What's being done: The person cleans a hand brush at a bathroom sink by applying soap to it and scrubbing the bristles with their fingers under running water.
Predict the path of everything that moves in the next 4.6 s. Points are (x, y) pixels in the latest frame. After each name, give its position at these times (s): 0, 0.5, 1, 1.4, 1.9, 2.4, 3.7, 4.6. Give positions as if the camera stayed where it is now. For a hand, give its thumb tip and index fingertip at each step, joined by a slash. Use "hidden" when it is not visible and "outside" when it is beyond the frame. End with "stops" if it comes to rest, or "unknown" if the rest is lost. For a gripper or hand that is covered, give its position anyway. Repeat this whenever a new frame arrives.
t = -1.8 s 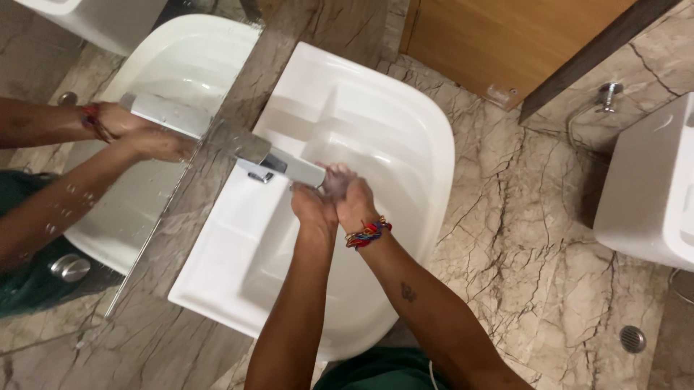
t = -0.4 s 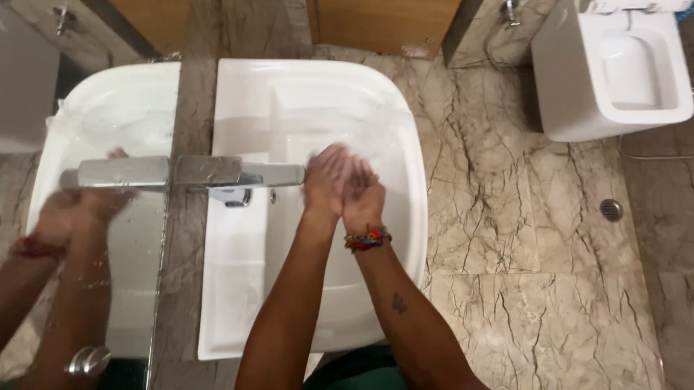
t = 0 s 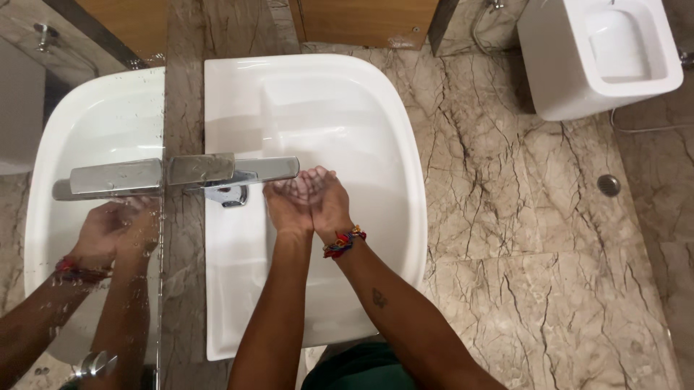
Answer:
left hand: (267, 179)/(284, 176) (316, 158)/(335, 158) (272, 187)/(294, 177) (262, 201)/(272, 188) (279, 212)/(284, 202) (303, 235)/(306, 224) (312, 261)/(291, 243) (305, 245)/(285, 222)
right hand: (329, 171)/(317, 173) (355, 176)/(344, 167) (333, 175)/(323, 176) (313, 173)/(309, 180) (308, 176)/(305, 182) (304, 164)/(302, 175) (284, 196)/(284, 201) (271, 180)/(278, 181)

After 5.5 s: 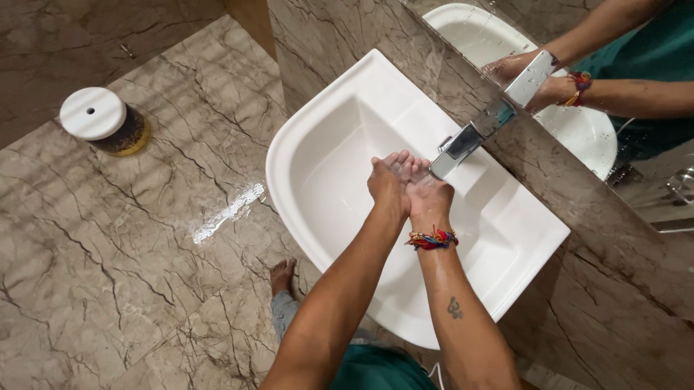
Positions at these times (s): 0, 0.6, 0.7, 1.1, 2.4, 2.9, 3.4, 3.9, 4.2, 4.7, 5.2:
left hand: (374, 161)/(399, 156) (358, 167)/(380, 159) (369, 162)/(393, 158) (372, 160)/(400, 155) (376, 164)/(401, 160) (354, 179)/(375, 166) (371, 161)/(404, 160) (369, 164)/(401, 160) (364, 187)/(388, 176) (365, 199)/(379, 181) (378, 184)/(403, 172)
right hand: (433, 164)/(428, 164) (424, 173)/(422, 167) (432, 172)/(429, 174) (434, 168)/(432, 172) (439, 168)/(434, 169) (423, 178)/(417, 168) (439, 166)/(435, 164) (440, 168)/(431, 167) (427, 169)/(422, 172) (425, 174)/(417, 171) (439, 160)/(434, 169)

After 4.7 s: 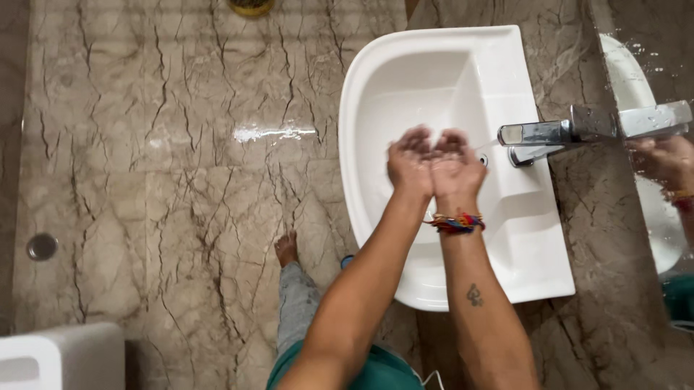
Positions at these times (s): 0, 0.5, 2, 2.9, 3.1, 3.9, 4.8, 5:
left hand: (393, 142)/(417, 130) (414, 131)/(444, 131) (457, 129)/(482, 137) (439, 108)/(464, 123) (446, 110)/(468, 129) (429, 121)/(449, 143) (439, 127)/(461, 143) (444, 119)/(464, 137)
right hand: (464, 145)/(458, 137) (486, 135)/(475, 141) (489, 180)/(493, 165) (490, 159)/(484, 143) (492, 168)/(487, 153) (466, 175)/(458, 179) (484, 188)/(486, 173) (485, 186)/(485, 175)

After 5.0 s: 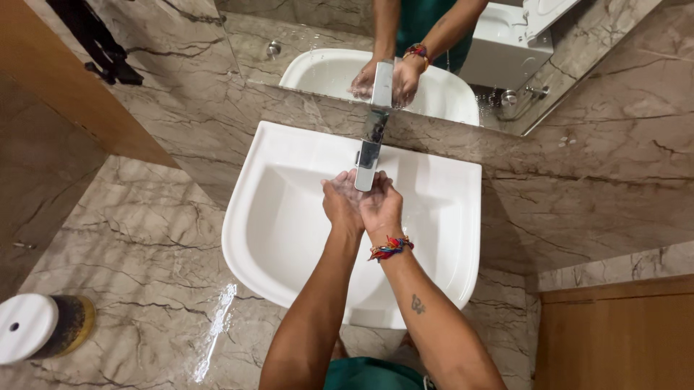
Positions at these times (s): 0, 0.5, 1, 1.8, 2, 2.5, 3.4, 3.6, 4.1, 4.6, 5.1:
left hand: (324, 184)/(345, 175) (321, 185)/(343, 179) (321, 193)/(341, 183) (310, 188)/(330, 178) (307, 188)/(327, 177) (321, 190)/(339, 183) (335, 232)/(339, 228) (309, 228)/(314, 226) (339, 198)/(345, 197) (357, 183)/(367, 186) (347, 182)/(355, 182)
right hand: (389, 179)/(382, 176) (378, 187)/(368, 184) (370, 186)/(364, 186) (365, 184)/(356, 182) (363, 184)/(353, 178) (371, 179)/(367, 179) (357, 186)/(354, 184) (343, 174)/(339, 173) (351, 189)/(344, 182) (370, 134)/(356, 150) (369, 169)/(354, 171)

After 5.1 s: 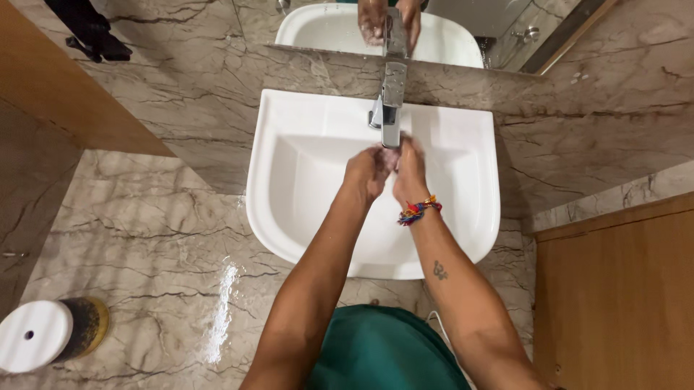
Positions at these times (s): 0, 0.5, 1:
left hand: (379, 148)/(387, 147) (396, 188)/(399, 184) (391, 182)/(399, 179)
right hand: (409, 131)/(391, 135) (391, 165)/(382, 172) (398, 170)/(393, 179)

